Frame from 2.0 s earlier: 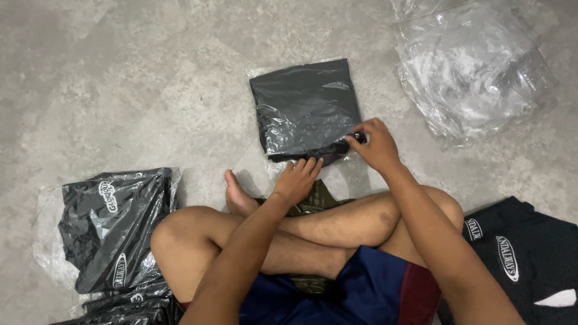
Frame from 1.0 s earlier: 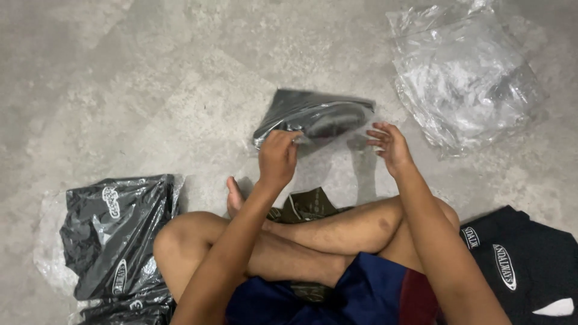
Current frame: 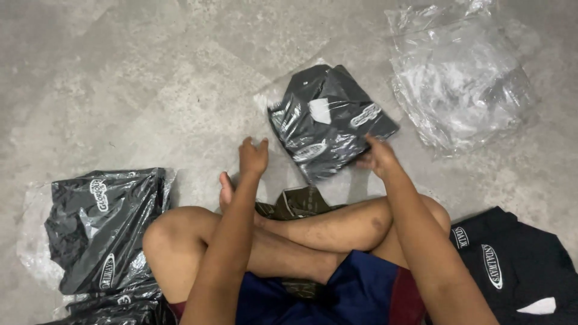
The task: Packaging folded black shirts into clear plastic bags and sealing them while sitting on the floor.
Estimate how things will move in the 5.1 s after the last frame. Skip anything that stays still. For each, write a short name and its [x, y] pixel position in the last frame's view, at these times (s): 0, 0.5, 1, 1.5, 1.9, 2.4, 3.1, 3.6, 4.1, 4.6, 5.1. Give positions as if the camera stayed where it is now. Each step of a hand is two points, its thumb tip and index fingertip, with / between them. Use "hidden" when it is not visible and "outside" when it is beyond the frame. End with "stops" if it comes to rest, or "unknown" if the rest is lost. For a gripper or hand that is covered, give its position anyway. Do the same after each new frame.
black shirt in clear bag: [330, 122] [309, 129] [274, 114] [72, 227] [103, 211] stops
folded black shirt: [519, 266] [519, 266] [519, 266] [519, 266] [519, 266] [519, 266] outside outside [571, 239] [565, 223] [575, 228]
left hand: [267, 139]/[251, 139] [276, 153]/[263, 151] [238, 146]/[229, 133] [106, 277]/[100, 284] [139, 287]/[102, 318] [250, 208]/[245, 178] outside outside [576, 295]/outside [549, 274]/[569, 258] [550, 275]/[574, 261]
right hand: [366, 131]/[367, 138] [360, 146]/[370, 139] [313, 122]/[320, 119] [110, 189]/[102, 170] [172, 191]/[156, 165] outside outside outside outside [553, 324]/[564, 316] outside/[562, 319]

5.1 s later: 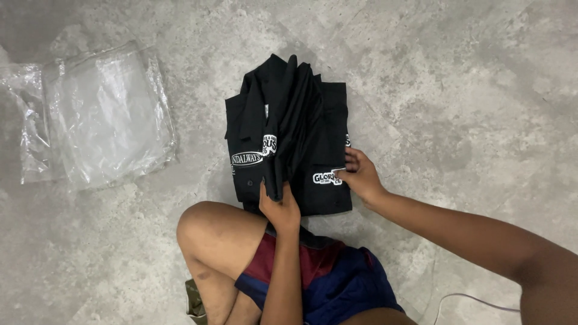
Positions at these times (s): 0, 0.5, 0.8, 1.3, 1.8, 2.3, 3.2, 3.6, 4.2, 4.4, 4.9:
folded black shirt: [266, 133] [295, 135] [312, 140] [325, 75] [79, 290] [132, 290] [132, 292] [132, 292] [173, 239] [168, 213] [122, 235]
clear plastic bag: [113, 115] [113, 115] [113, 115] [113, 115] [113, 115] [113, 115] [84, 131] [61, 285] outside outside [114, 320]
folded black shirt: [298, 128] [286, 135] [279, 139] [267, 146] stops
left hand: [284, 183]/[274, 170] [315, 190]/[309, 162] [335, 194]/[333, 171] [257, 196]/[255, 177] outside/[104, 300] [154, 288]/[136, 299] [196, 245]/[171, 243] [110, 289]/[122, 278] [135, 290]/[122, 297] [140, 294]/[145, 291] [166, 284]/[145, 285]
right hand: [333, 175]/[342, 150] [355, 135]/[345, 142] [344, 131]/[343, 137] [347, 86]/[336, 66] [116, 256]/[86, 252] [172, 216]/[173, 205] [143, 159]/[142, 157] [144, 289]/[132, 287] [173, 222]/[181, 210] [167, 194]/[178, 182] [150, 251]/[147, 243]

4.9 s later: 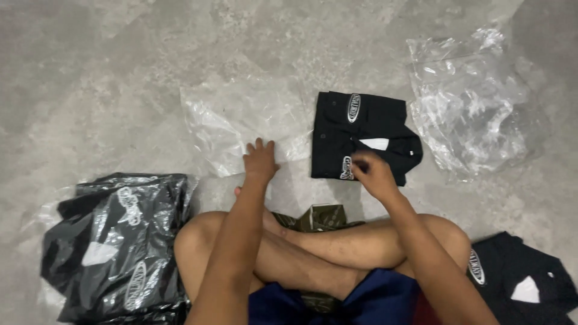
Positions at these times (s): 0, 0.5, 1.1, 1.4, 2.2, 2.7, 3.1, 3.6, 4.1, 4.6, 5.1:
folded black shirt: [361, 138] [366, 160] [367, 161] [368, 176] [383, 181] [359, 175] [356, 165] [330, 156] [325, 154] [310, 153] [317, 155]
clear plastic bag: [246, 126] [248, 124] [248, 124] [248, 124] [257, 136] [270, 136] [283, 117] [296, 138] [298, 142] [296, 126] [304, 141]
left hand: [277, 167]/[270, 144] [315, 168]/[304, 172] [330, 161]/[325, 172] [333, 162]/[334, 174] [300, 168]/[297, 169] [303, 161]/[305, 159] [326, 169]/[326, 167] [313, 172]/[297, 154] [302, 189]/[264, 163] [335, 154]/[321, 125] [341, 170]/[341, 153]
right hand: [350, 168]/[351, 160] [354, 158]/[363, 151] [361, 144]/[367, 132] [327, 199]/[349, 156] [368, 175]/[372, 154] [340, 170]/[336, 148] [336, 154]/[336, 141] [348, 180]/[351, 168] [352, 172]/[358, 164] [327, 194]/[327, 176] [337, 180]/[345, 168]

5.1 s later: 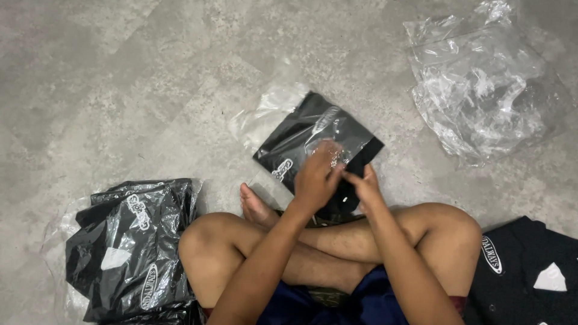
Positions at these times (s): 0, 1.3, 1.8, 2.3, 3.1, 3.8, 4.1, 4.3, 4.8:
folded black shirt: [319, 152] [325, 149] [339, 143] [326, 141] [327, 108] [323, 123] [320, 117] stops
clear plastic bag: [303, 140] [325, 149] [341, 149] [329, 143] [328, 111] [322, 127] [319, 122] stops
left hand: [342, 165]/[340, 148] [383, 226]/[385, 198] [319, 161]/[318, 172] [368, 200]/[366, 190] [256, 143]/[256, 134] [313, 174]/[316, 163] [318, 175]/[321, 166] [322, 181]/[323, 165] [325, 182]/[322, 172]
right hand: [344, 175]/[351, 162] [339, 162]/[343, 157] [359, 162]/[355, 162] [344, 172]/[363, 163] [325, 170]/[312, 135] [352, 179]/[355, 179] [346, 186]/[346, 181] [343, 186]/[345, 181] [339, 174]/[339, 170]

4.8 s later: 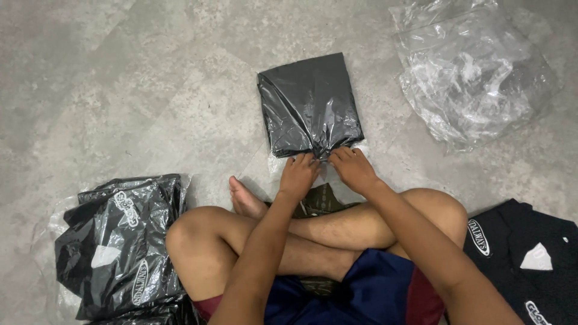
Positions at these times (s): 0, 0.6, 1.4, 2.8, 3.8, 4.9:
left hand: [319, 172]/[316, 162] [313, 166]/[310, 167] [317, 164]/[307, 159] [317, 174]/[318, 164] [295, 164]/[286, 162] [323, 171]/[321, 162]
right hand: [333, 163]/[333, 159] [334, 165]/[336, 164] [332, 162]/[344, 161] [345, 165]/[350, 149] [349, 161]/[358, 161] [351, 152]/[353, 154]

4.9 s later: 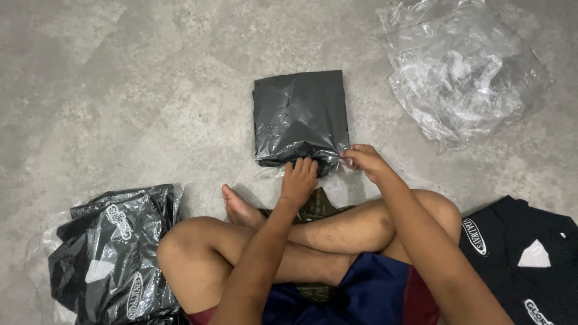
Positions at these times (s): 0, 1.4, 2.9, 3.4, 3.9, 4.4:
folded black shirt: [301, 121] [316, 135] [21, 292] outside outside hidden
clear plastic bag: [301, 123] [312, 136] [17, 296] outside outside hidden
left hand: [315, 174]/[312, 165] [250, 150]/[235, 154] outside/[66, 315] [104, 317]/[82, 308] [232, 234]/[227, 229] outside/[565, 319]
right hand: [341, 154]/[343, 156] [354, 144]/[360, 148] [104, 204]/[94, 197] [139, 245]/[119, 222] [479, 181]/[497, 154] outside

